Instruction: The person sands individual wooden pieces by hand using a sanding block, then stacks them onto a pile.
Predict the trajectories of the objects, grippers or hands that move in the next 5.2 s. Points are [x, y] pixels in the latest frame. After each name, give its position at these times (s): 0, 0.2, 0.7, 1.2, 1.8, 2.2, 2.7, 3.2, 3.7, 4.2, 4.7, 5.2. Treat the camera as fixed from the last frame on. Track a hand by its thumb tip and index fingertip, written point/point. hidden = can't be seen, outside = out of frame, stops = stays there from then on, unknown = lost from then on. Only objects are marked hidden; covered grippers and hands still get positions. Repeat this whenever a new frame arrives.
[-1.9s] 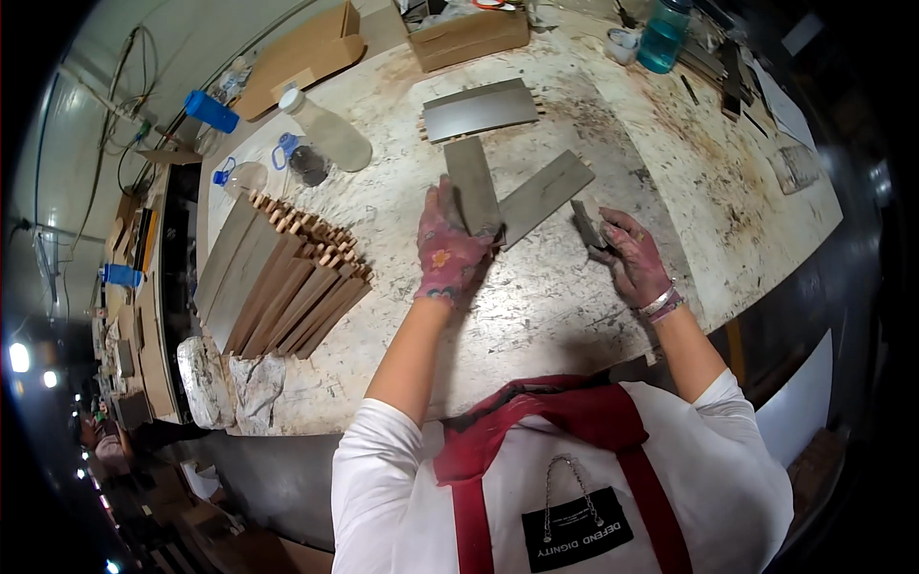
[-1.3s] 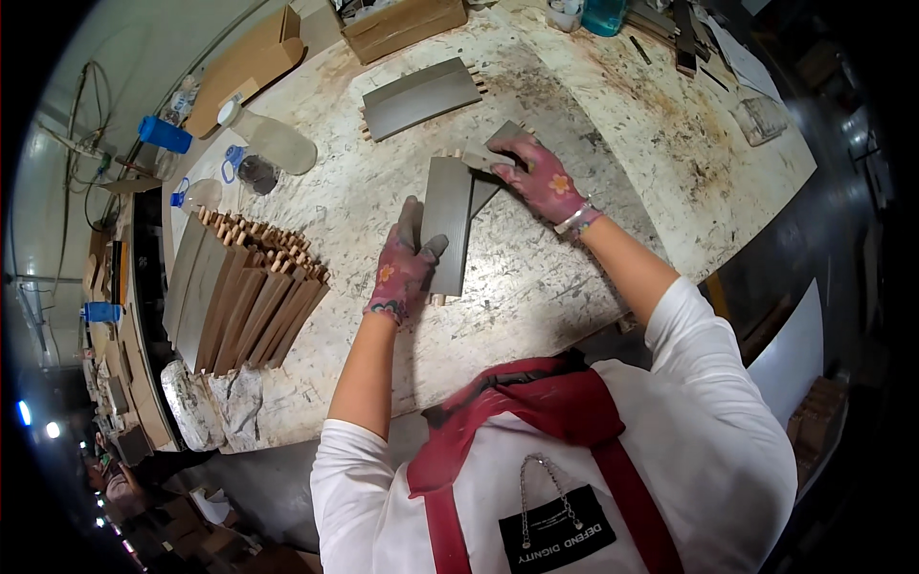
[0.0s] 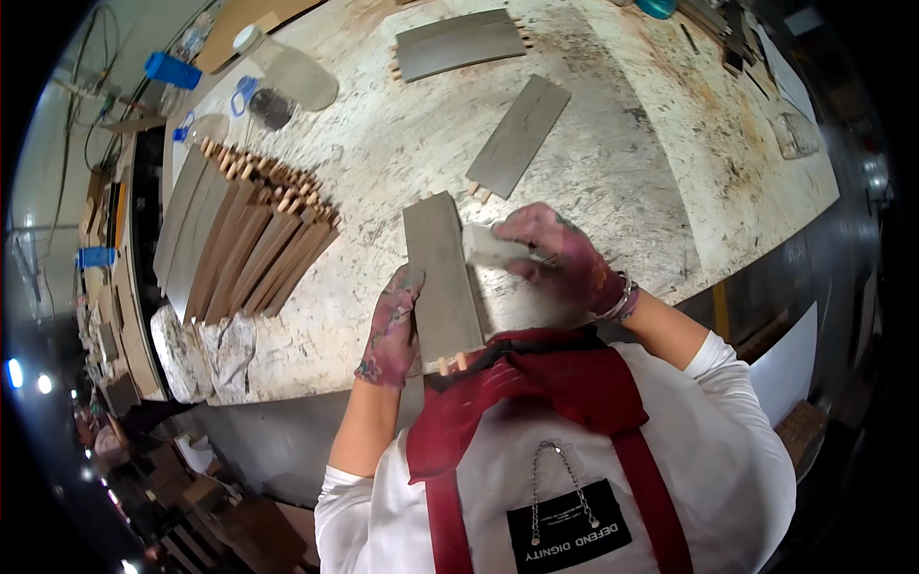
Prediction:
sanding block: [492, 248] [446, 310] [448, 239] [450, 210] [421, 191] [425, 296] [455, 148] [546, 179] [492, 193] [435, 324] [551, 194] [409, 308]
grey wooden slat with dowels: [442, 280] [429, 297] [433, 303] [415, 293] [406, 280] [394, 275] [385, 273] [450, 252] [455, 254] [457, 252] [458, 256] [484, 257]
left hand: [418, 281]/[432, 261] [411, 307]/[423, 279] [408, 305]/[420, 283] [399, 302]/[399, 277] [385, 314]/[392, 257] [379, 289]/[392, 256] [368, 289]/[364, 258] [454, 293]/[459, 249] [467, 276]/[454, 233] [435, 249]/[443, 219] [464, 256]/[457, 216] [526, 258]/[522, 227]
right hand: [509, 266]/[497, 235] [478, 314]/[448, 296] [466, 249]/[446, 227] [465, 223]/[453, 197] [441, 207]/[426, 174] [458, 302]/[423, 278] [468, 161]/[460, 133] [555, 188]/[549, 166] [501, 209]/[500, 185] [462, 322]/[433, 318] [567, 209]/[551, 189] [420, 308]/[418, 293]

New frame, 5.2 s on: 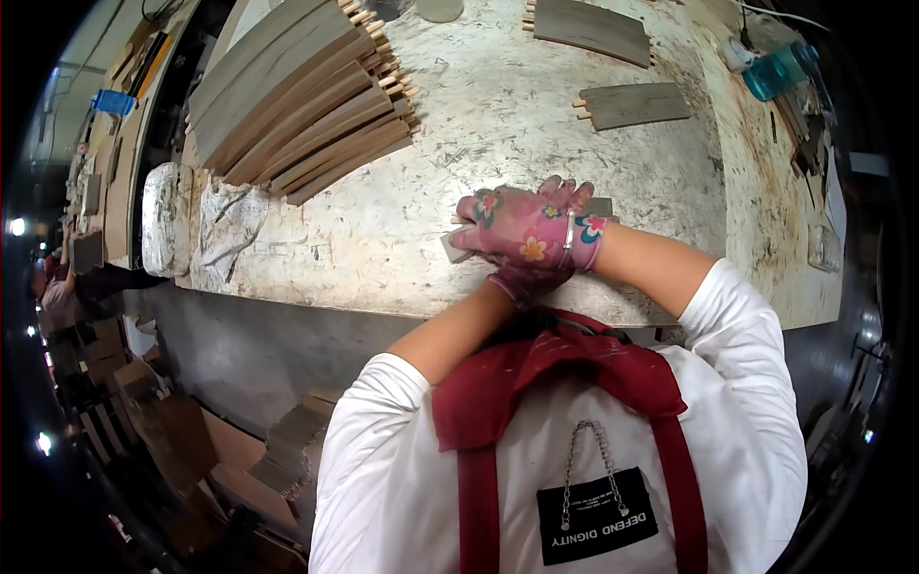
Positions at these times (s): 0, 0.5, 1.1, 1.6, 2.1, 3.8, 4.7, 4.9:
sanding block: [461, 244] [598, 127] [581, 163] [592, 161] [600, 165] [662, 215] [651, 194] [641, 187]
grey wooden slat with dowels: [538, 227] [527, 223] [505, 202] [510, 200] [514, 209] [521, 196] [484, 167] [262, 50]
left hand: [578, 244]/[585, 214] [578, 223]/[584, 208] [539, 217]/[541, 161] [541, 214]/[544, 159] [561, 239]/[576, 211] [512, 217]/[520, 163] [453, 208]/[459, 131] [268, 130]/[247, 57]
right hand: [476, 248]/[474, 233] [617, 139]/[606, 113] [582, 183]/[589, 157] [596, 184]/[600, 162] [611, 186]/[607, 159] [669, 232]/[667, 211] [671, 199]/[664, 182] [665, 194]/[652, 176]

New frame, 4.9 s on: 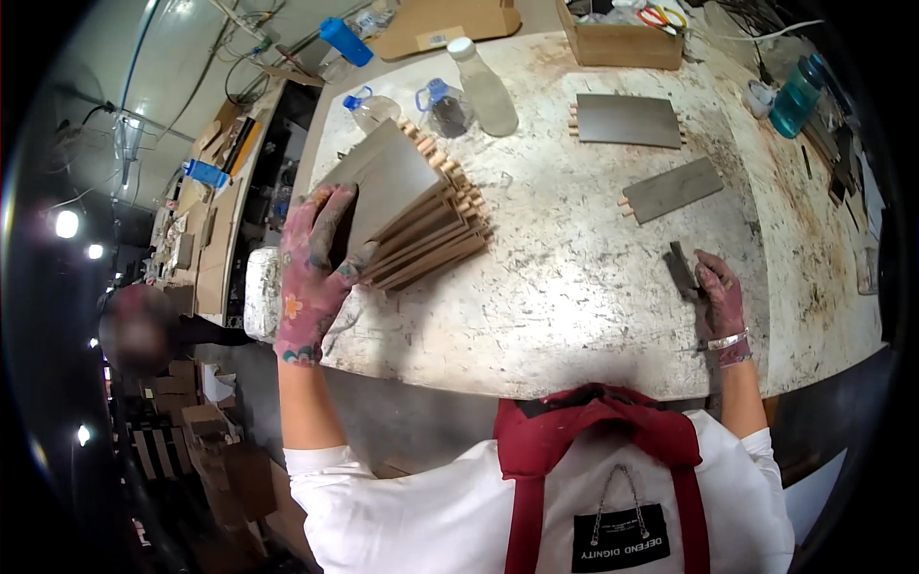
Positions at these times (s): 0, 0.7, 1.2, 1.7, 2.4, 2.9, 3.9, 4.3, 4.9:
sanding block: [684, 268] [568, 334] [562, 335] [563, 335] [566, 333] [640, 304] [717, 275] [720, 291] [692, 237]
grey wooden slat with dowels: [370, 194] [548, 310] [540, 311] [540, 312] [538, 315] [364, 180] stops
grey wooden slat with dowels: [672, 189] [672, 189] [672, 189] [672, 189] [672, 189] [672, 189] [665, 196] [670, 192] [611, 260]
left hand: [380, 251]/[357, 193] [566, 295]/[558, 278] [567, 282]/[564, 283] [568, 281]/[563, 281] [576, 283]/[563, 278] [503, 260]/[513, 261] [646, 237]/[642, 189] [652, 224]/[657, 194] [615, 283]/[614, 235]
right hand: [703, 272]/[694, 255] [578, 346]/[571, 321] [572, 345]/[567, 320] [574, 344]/[570, 321] [574, 342]/[570, 319] [653, 305]/[639, 290] [725, 287]/[711, 265] [710, 318]/[722, 293] [696, 240]/[697, 229]

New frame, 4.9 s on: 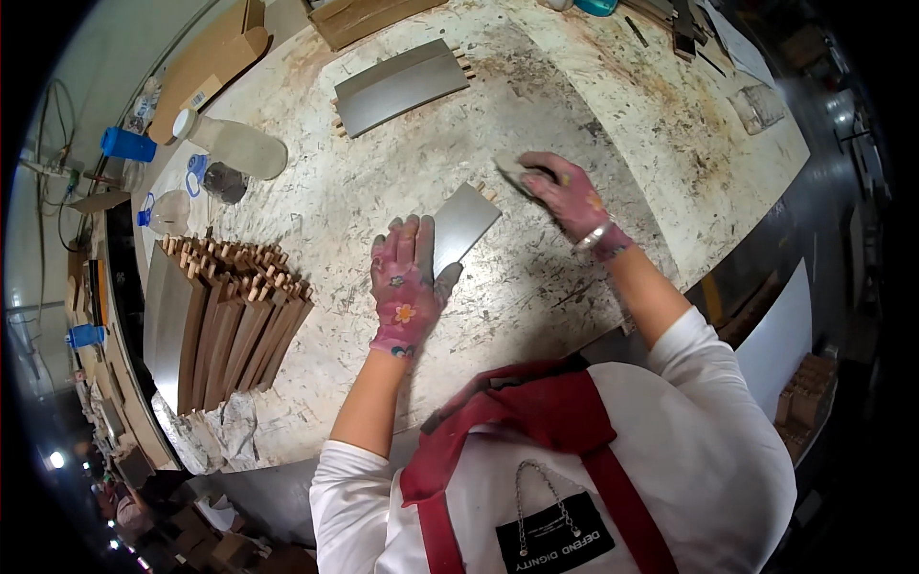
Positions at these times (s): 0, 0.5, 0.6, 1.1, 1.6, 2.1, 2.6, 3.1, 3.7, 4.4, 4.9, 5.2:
sanding block: [518, 177] [521, 225] [532, 236] [389, 304] [396, 245] [547, 161] [446, 156] [472, 179] [409, 282] [394, 297] [415, 208] [476, 168]
grey wooden slat with dowels: [442, 241] [444, 241] [442, 241] [452, 239] [442, 245] [436, 239] [421, 221] [418, 223] [414, 228] [448, 269] [427, 277] [452, 255]
left hand: [454, 267]/[426, 220] [455, 263]/[435, 219] [462, 268]/[447, 221] [519, 282]/[496, 244] [512, 273]/[491, 234] [421, 263]/[414, 233] [419, 240]/[410, 203] [412, 236]/[410, 203] [406, 235]/[411, 197] [490, 276]/[482, 248] [436, 319]/[391, 278] [461, 302]/[427, 256]
right hand: [523, 179]/[522, 162] [523, 234]/[522, 212] [539, 243]/[535, 218] [409, 294]/[387, 298] [411, 251]/[400, 237] [554, 165]/[549, 146] [455, 168]/[454, 149] [518, 212]/[505, 177] [424, 287]/[411, 260] [442, 288]/[404, 277] [425, 213]/[419, 189] [485, 163]/[486, 140]

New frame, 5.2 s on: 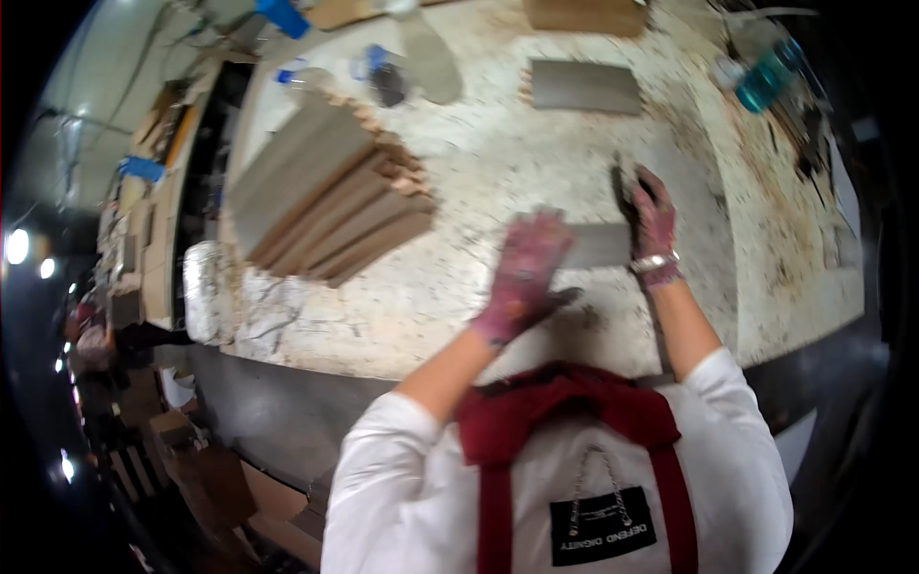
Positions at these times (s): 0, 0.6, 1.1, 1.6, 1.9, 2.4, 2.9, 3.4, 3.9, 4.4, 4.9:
sanding block: [625, 187] [680, 204] [683, 226] [690, 240] [681, 233] [664, 242] [633, 268] [515, 304] [686, 251] [508, 293] [642, 187]
grey wooden slat with dowels: [582, 245] [281, 94] [282, 115] [283, 136] stops
grey wooden slat with dowels: [586, 93] [586, 93] [586, 93] [588, 107] [584, 160] [565, 242] [563, 260] [572, 259] [568, 262] [571, 266] [563, 249]
grey wooden slat with dowels: [582, 70] [582, 70] [582, 70] [592, 78] [592, 124] [581, 128] stops
left hand: [565, 290]/[564, 235] [269, 150]/[257, 81] [350, 76]/[360, 42] [580, 89]/[579, 58] [580, 147]/[577, 110] [575, 267]/[582, 214] [581, 287]/[584, 235] [541, 239]/[558, 219] [552, 251]/[568, 219] [611, 302]/[608, 267] [542, 263]/[551, 237]
right hand: [637, 186]/[640, 169] [696, 215]/[694, 196] [695, 229]/[693, 211] [696, 250]/[697, 233] [690, 249]/[694, 227] [670, 245]/[669, 228] [635, 283]/[643, 261] [524, 310]/[523, 299] [684, 266]/[689, 241] [531, 295]/[509, 287] [656, 194]/[650, 169]

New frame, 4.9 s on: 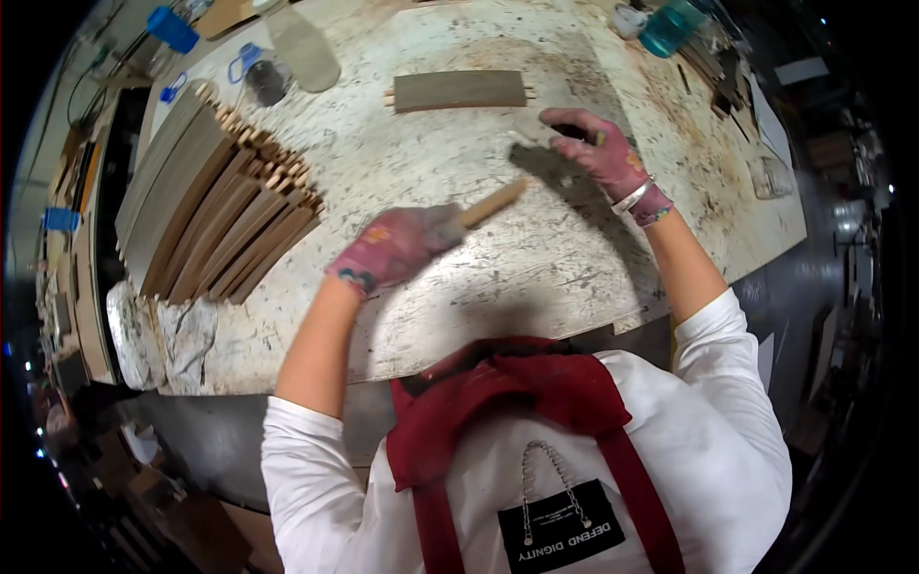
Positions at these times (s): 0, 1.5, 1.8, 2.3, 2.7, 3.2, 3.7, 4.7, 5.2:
sanding block: [534, 138] [355, 213] [481, 147] [572, 168] [545, 212] [540, 226] [595, 203] [586, 204] [529, 156]
grey wooden slat with dowels: [459, 220] [441, 206] [433, 208] [450, 221] [466, 251] [459, 258] [369, 174] [144, 162] [144, 162]
grey wooden slat with dowels: [459, 90] [459, 90] [459, 90] [459, 90] [459, 90] [459, 90] [459, 90] [464, 105] [458, 204]
left hand: [439, 238]/[445, 209] [490, 264]/[480, 231] [467, 264]/[460, 220] [421, 251]/[443, 210] [444, 269]/[453, 231] [358, 225]/[363, 206] [372, 218]/[349, 138] [465, 130]/[452, 88] [452, 236]/[432, 183]
right hand: [551, 143]/[541, 118] [377, 217]/[360, 203] [492, 160]/[482, 143] [580, 170]/[577, 153] [552, 222]/[551, 200] [552, 240]/[552, 215] [603, 209]/[604, 190] [605, 215]/[597, 196] [537, 166]/[537, 149]

